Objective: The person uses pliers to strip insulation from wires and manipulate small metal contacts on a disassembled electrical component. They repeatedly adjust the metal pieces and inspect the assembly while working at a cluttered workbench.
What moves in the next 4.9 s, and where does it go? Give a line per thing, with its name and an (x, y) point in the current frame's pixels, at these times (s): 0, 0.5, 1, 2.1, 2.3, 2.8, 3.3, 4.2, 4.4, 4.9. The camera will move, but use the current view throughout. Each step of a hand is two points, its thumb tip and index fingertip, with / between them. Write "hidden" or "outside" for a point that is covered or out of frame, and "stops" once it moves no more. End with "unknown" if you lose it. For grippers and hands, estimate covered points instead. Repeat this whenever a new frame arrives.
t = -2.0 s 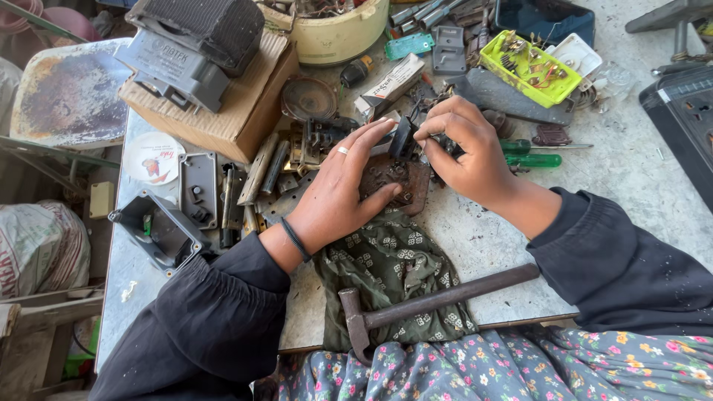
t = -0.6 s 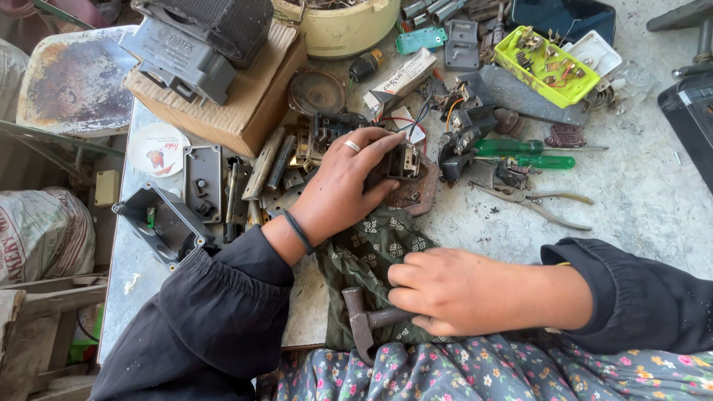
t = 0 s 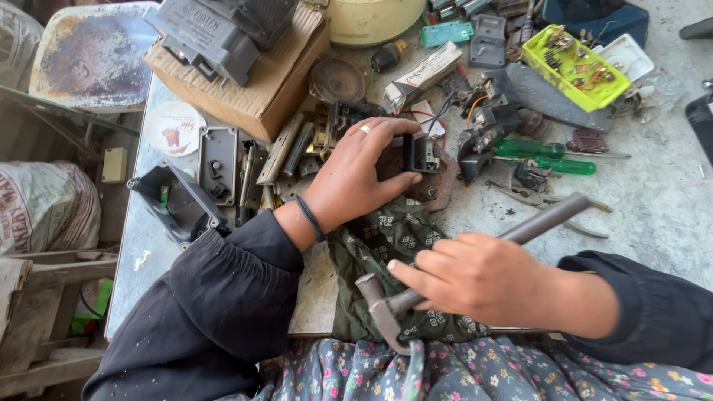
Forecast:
rusty claw hammer: (451, 276) (504, 160) (545, 146) (514, 152) (512, 149) (506, 151) (488, 174) (483, 181) (550, 158) (517, 158)
black plastic socket housing: (419, 153) (416, 157) (416, 161) (398, 154) (422, 172) (417, 161) (411, 166) stops
left hand: (416, 181)/(414, 127) (405, 186)/(412, 129) (407, 190)/(413, 139) (410, 150)/(412, 138) (416, 186)/(422, 145) (404, 182)/(421, 131) (392, 168)/(413, 122) (387, 145)/(409, 121) stops
right hand: (428, 308)/(397, 262) (492, 178)/(497, 150) (525, 166)/(528, 139) (501, 169)/(510, 139) (497, 161)/(508, 133) (493, 168)/(506, 130) (482, 190)/(481, 156) (479, 204)/(481, 179) (497, 203)/(499, 172) (499, 181)/(497, 143)

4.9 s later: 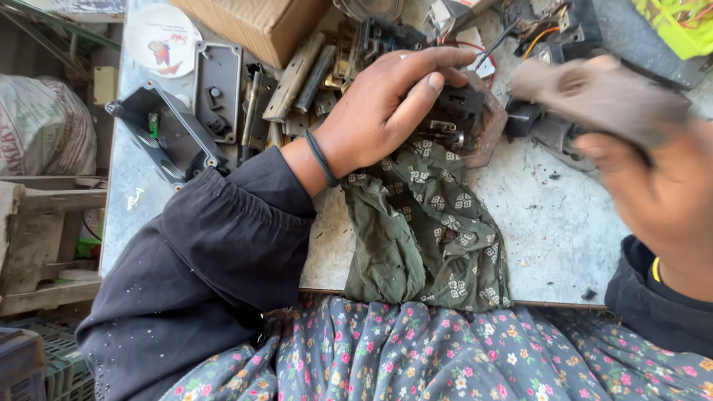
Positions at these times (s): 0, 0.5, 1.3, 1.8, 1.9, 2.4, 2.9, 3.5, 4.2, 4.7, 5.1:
rusty claw hammer: (613, 114) (560, 128) (555, 112) (562, 116) (562, 115) (564, 110) (555, 117) (548, 138) (545, 136) (524, 156) (515, 142)
black plastic socket housing: (457, 111) (463, 117) (469, 106) (466, 108) (466, 108) (460, 47) (459, 55) stops
small metal contact assembly: (443, 131) (454, 138) (469, 137) (469, 137) (469, 137) (469, 137) (459, 113) (457, 135) (456, 138) (387, 146) (437, 150)
left hand: (435, 82)/(466, 51) (441, 142)/(447, 124) (454, 104)/(475, 67) (453, 131)/(465, 101) (450, 131)/(472, 97) (444, 87)/(461, 52) (440, 123)/(445, 102) (436, 143)/(447, 115) (431, 157)/(423, 105) (384, 131)/(380, 123) (442, 167)/(427, 140)
right hand: (573, 142)/(582, 92) (547, 152)/(553, 91) (530, 136)/(554, 117) (555, 137)/(557, 77) (555, 135)/(552, 75) (549, 133)/(561, 71) (550, 139)/(548, 80) (542, 154)/(542, 96) (529, 153)/(534, 100) (521, 174)/(509, 121) (513, 164)/(501, 116)

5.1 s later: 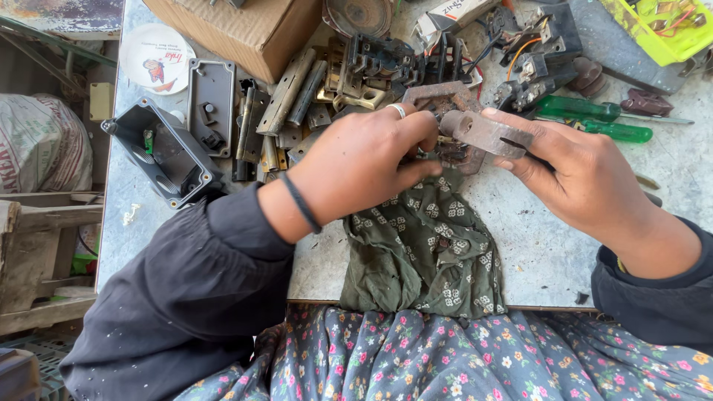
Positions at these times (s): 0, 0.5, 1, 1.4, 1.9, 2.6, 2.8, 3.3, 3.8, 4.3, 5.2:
rusty claw hammer: (507, 143) (510, 142) (511, 142) (546, 128) (525, 135) (554, 115) (569, 121) (614, 112) (500, 154) (514, 156) (567, 128)
small metal contact assembly: (429, 154) (431, 123) (447, 135) (444, 135) (442, 124) (453, 127) (448, 127) (449, 126) (445, 130) stops
green patterned cloth: (421, 239) (417, 229) (424, 235) (416, 234) (417, 218) (424, 225) (425, 234) (425, 236) (432, 257) (431, 269) (427, 250)
left hand: (434, 170)/(418, 143) (415, 140)/(408, 131) (432, 144)/(434, 126) (420, 137)/(424, 127) (399, 134)/(386, 122) (430, 157)/(426, 143) (432, 160)/(423, 145) (443, 167)/(425, 152) (437, 224)/(428, 211) (444, 264)/(411, 232) (445, 154)/(432, 119)
right hand: (506, 164)/(492, 117) (512, 166)/(499, 120) (509, 161)/(493, 109) (531, 151)/(538, 111) (524, 159)/(520, 108) (531, 161)/(532, 134) (566, 158)/(558, 124) (557, 146)/(552, 110) (515, 172)/(517, 132) (511, 172)/(509, 134) (544, 154)/(541, 117)

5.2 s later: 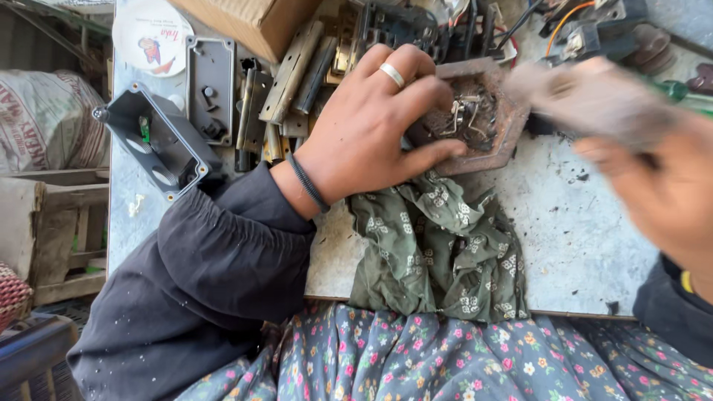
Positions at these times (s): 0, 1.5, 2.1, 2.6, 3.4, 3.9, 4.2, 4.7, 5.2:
rusty claw hammer: (602, 114) (539, 107) (601, 106) (604, 107) (567, 123) (547, 148) (555, 145) (549, 139) (549, 139)
small metal contact assembly: (463, 116) (444, 99) (458, 97) (465, 107) (449, 109) (455, 93) (468, 108) (503, 163) (502, 156)
left hand: (457, 143)/(443, 104) (423, 87)/(432, 44) (434, 123)/(453, 78) (438, 115)/(457, 93) (431, 106)/(443, 92) (435, 97)/(436, 81) (448, 116)/(445, 94) (489, 169)/(492, 142) (480, 183)/(502, 97)
right hand: (572, 143)/(571, 100) (528, 140)/(545, 113) (583, 140)/(570, 93) (582, 132)/(588, 71) (558, 153)/(568, 105) (533, 170)/(548, 92) (543, 166)/(558, 105) (512, 192)/(529, 135) (519, 184)/(534, 149)

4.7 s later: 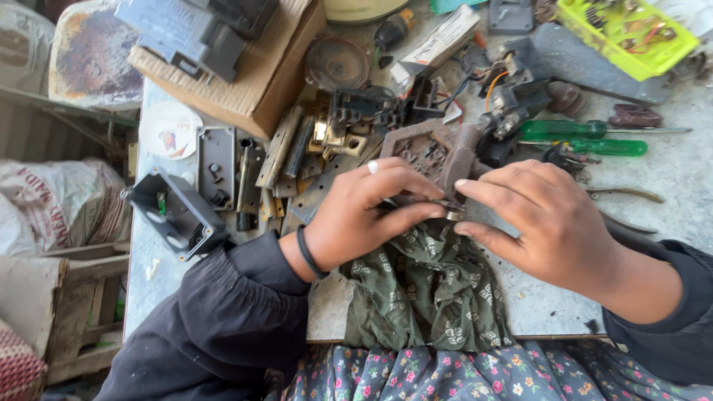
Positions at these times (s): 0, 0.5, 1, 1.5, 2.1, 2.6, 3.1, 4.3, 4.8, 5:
small metal contact assembly: (448, 208) (444, 204) (446, 207) (445, 212) (457, 221) (460, 207) (460, 213) (426, 173) stops
left hand: (436, 215)/(434, 194) (426, 229)/(428, 161) (424, 211)/(431, 186) (432, 241)/(433, 197) (437, 254)/(440, 211) (431, 227)/(439, 209) (434, 239)/(444, 204) (410, 187)/(419, 158) (411, 192)/(417, 161) (412, 193)/(420, 166)
right hand: (463, 231)/(464, 184) (466, 224)/(471, 195) (478, 214)/(470, 203) (479, 219)/(476, 206) (489, 206)/(494, 197) (473, 219)/(481, 178) (471, 212)/(467, 192) (519, 157)/(518, 145) (489, 176)/(486, 158) (490, 182)/(485, 157)

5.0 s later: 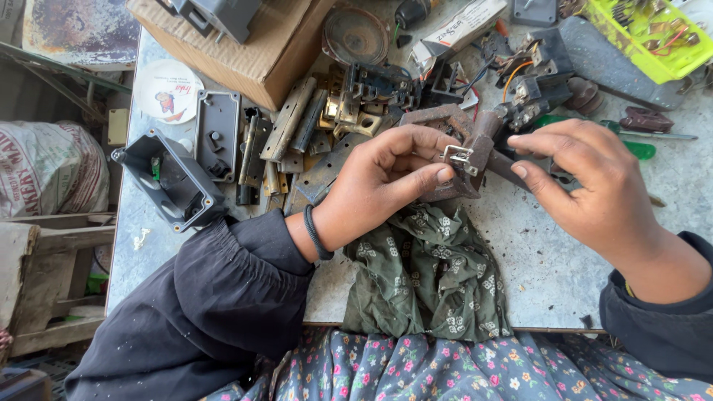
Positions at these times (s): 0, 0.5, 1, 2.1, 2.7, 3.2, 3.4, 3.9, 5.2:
small metal contact assembly: (460, 159) (467, 170) (450, 163) (493, 208) (481, 207) (483, 213) (481, 215) (477, 215) (480, 243)
left hand: (440, 174)/(450, 147) (447, 183)/(460, 156) (439, 169)/(445, 149) (471, 237)/(489, 194) (463, 216)/(466, 194) (468, 221)/(464, 204) (474, 227)/(464, 206) (473, 237)/(463, 210) (476, 246)/(447, 244)
right hand: (518, 170)/(518, 143) (502, 185)/(501, 153) (507, 184)/(519, 141) (489, 227)/(503, 198) (491, 233)/(500, 178) (484, 229)/(489, 191) (481, 235)/(484, 193) (490, 234)/(483, 198) (490, 252)/(483, 217)

